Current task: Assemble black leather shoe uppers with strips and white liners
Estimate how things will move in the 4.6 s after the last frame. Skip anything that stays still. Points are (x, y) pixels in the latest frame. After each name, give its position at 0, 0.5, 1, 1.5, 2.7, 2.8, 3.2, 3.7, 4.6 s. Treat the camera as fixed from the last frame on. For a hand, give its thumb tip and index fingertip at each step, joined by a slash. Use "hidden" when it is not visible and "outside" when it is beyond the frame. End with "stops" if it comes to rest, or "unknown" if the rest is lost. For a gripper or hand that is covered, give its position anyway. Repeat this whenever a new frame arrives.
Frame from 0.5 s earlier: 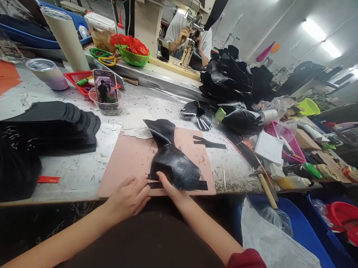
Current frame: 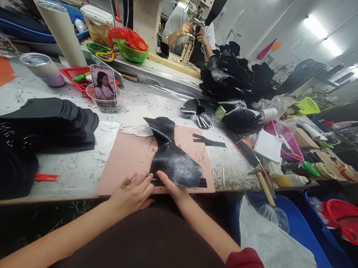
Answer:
left hand: (153, 193)/(148, 191) (153, 194)/(148, 191) (156, 190)/(158, 179) (160, 191)/(160, 179) (168, 195)/(168, 181) (168, 196)/(168, 180) (171, 195)/(171, 180) (173, 192)/(174, 190) (177, 193)/(179, 192)
right hand: (159, 171)/(159, 167) (170, 172)/(172, 170) (173, 178)/(176, 171) (173, 181)/(176, 170) (180, 175)/(182, 165) (180, 175)/(182, 165) (180, 176)/(180, 168) (185, 179)/(185, 175) (190, 178)/(188, 177)

